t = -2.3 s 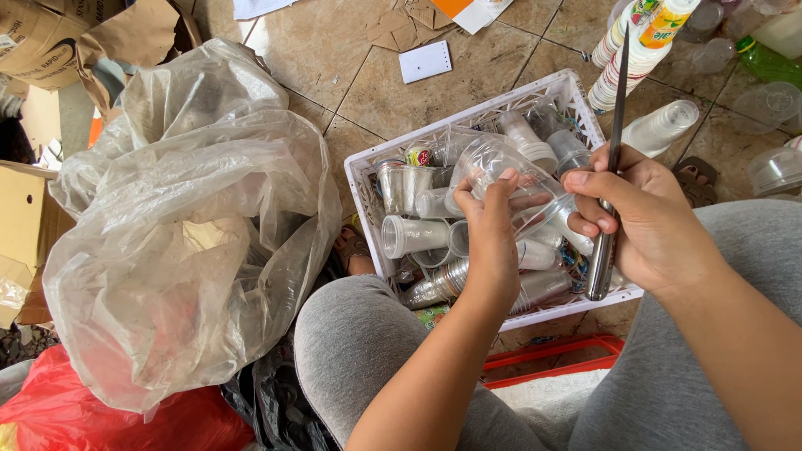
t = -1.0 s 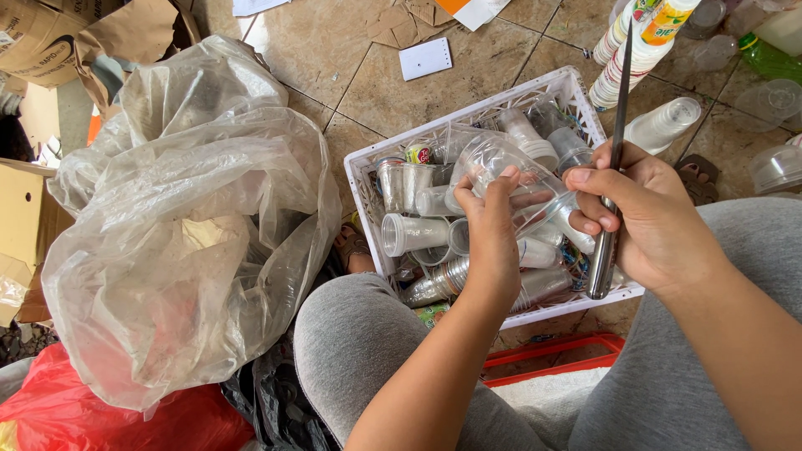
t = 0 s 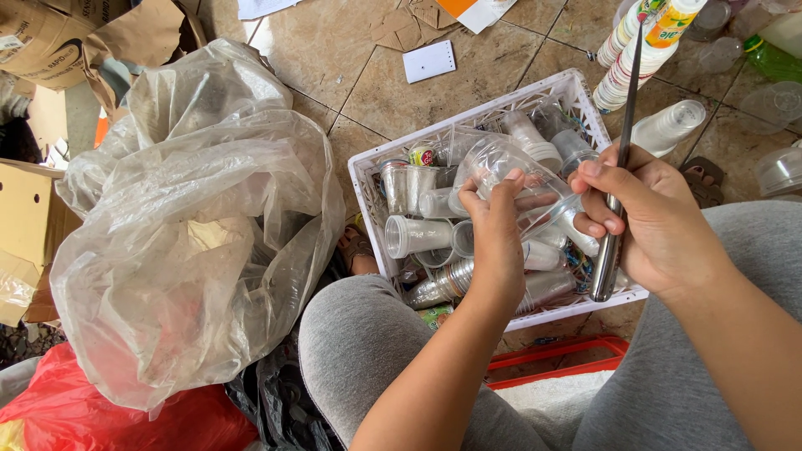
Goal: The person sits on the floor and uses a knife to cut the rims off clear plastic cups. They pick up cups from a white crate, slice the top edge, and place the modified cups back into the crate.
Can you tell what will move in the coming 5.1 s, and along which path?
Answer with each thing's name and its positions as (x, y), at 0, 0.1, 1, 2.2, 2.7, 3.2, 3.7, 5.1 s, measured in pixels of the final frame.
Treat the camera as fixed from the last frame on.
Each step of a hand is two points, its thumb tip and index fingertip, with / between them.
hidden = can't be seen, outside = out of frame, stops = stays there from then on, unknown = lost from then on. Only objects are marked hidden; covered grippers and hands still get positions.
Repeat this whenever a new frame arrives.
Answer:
clear plastic cup: (515, 188) (515, 187) (501, 178) (481, 166) (480, 166) (474, 160) (483, 157) (478, 151)
knife with metal handle: (622, 165) (622, 164) (616, 165) (578, 179) (576, 179) (576, 185) (561, 199) (560, 203)
left hand: (509, 181)/(495, 172) (511, 181)/(496, 172) (470, 168)/(488, 162) (439, 161)/(490, 155) (436, 160)/(480, 154) (446, 158)/(451, 152) (457, 153)/(459, 151) (456, 158)/(456, 140)
right hand: (595, 169)/(608, 171) (594, 168)/(608, 170) (603, 179)/(599, 168) (586, 171)/(569, 185) (583, 174)/(568, 183) (580, 168)/(564, 189) (563, 183)/(552, 208) (559, 184)/(546, 210)

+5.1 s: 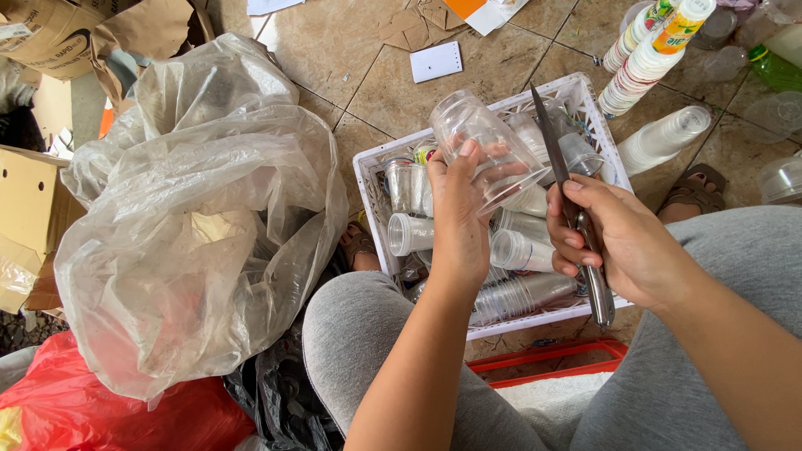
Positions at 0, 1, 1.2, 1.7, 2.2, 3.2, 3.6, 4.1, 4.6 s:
clear plastic cup: (487, 149) (507, 153) (500, 154) (502, 155) (495, 156) (502, 155) (506, 154) (499, 155) (490, 158)
left hand: (465, 155)/(465, 138) (497, 160)/(464, 141) (488, 158)/(454, 143) (488, 157)/(456, 144) (480, 157)/(458, 142) (490, 158)/(461, 140) (498, 158)/(465, 142) (493, 158)/(457, 142) (488, 151)/(450, 147)
right hand: (567, 184)/(553, 210) (580, 175)/(571, 209) (575, 178)/(568, 211) (578, 177)/(570, 207) (570, 181)/(561, 210) (572, 178)/(563, 210) (575, 174)/(566, 207) (571, 176)/(563, 209) (565, 181)/(552, 207)

